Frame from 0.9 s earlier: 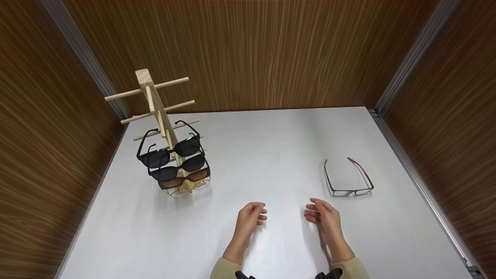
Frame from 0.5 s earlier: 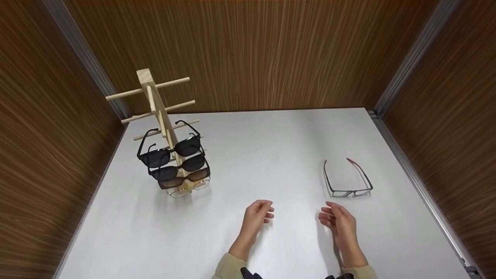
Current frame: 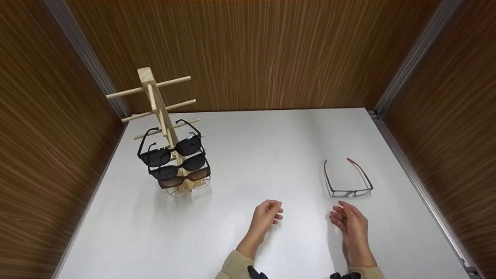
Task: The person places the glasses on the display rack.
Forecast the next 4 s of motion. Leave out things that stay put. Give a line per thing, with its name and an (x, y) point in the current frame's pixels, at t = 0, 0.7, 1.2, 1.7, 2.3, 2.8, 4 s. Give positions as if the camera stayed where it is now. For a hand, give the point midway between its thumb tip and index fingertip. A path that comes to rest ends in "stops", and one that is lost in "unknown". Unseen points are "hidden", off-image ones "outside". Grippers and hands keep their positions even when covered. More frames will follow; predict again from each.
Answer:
left hand: (284, 201) (297, 201) (305, 195) (312, 189) (322, 183) (324, 186) (337, 187)
right hand: (346, 202) (363, 200) (370, 197) (377, 194) (380, 189) (378, 185) (374, 186)

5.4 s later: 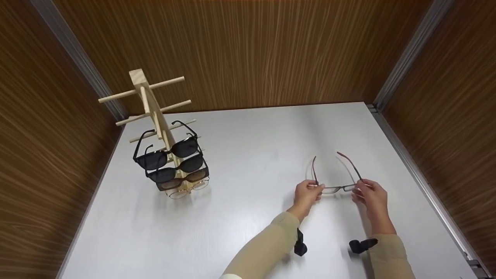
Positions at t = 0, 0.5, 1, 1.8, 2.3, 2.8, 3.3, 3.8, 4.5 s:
thin-framed eyeglasses with red temple tips: (340, 188) (334, 190) (328, 190) (318, 187) (309, 185) (302, 181) (294, 177) (285, 174) (271, 168)
left hand: (325, 183) (319, 185) (312, 183) (302, 179) (293, 176) (284, 173) (276, 169) (265, 167) (249, 163)
right hand: (363, 179) (357, 183) (352, 184) (342, 179) (334, 177) (327, 174) (320, 170) (311, 164) (297, 155)

